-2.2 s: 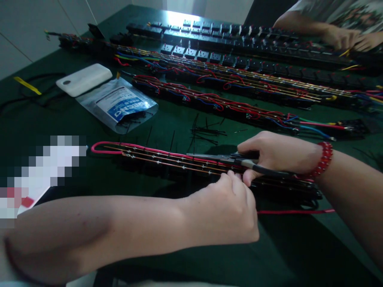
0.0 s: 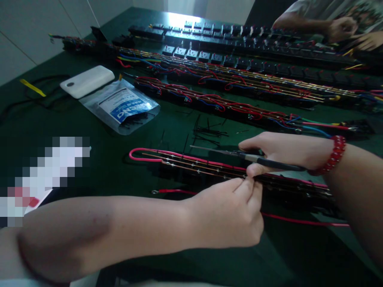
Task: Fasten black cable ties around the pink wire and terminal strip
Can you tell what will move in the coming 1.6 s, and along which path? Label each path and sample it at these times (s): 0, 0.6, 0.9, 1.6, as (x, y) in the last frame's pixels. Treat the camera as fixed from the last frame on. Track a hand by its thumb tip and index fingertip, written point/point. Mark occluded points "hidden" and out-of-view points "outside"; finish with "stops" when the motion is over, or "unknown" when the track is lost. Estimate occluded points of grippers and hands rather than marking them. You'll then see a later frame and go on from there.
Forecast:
black terminal strip with pink wire: (249, 178) (256, 181) (259, 181) (270, 182)
black-handled scissors: (244, 156) (236, 162) (236, 162) (238, 158)
left hand: (259, 213)/(257, 198) (256, 208)/(261, 192) (255, 207)/(260, 192) (260, 212)/(264, 202)
right hand: (238, 173)/(252, 164) (232, 178)/(247, 168) (232, 178)/(245, 169) (234, 174)/(250, 164)

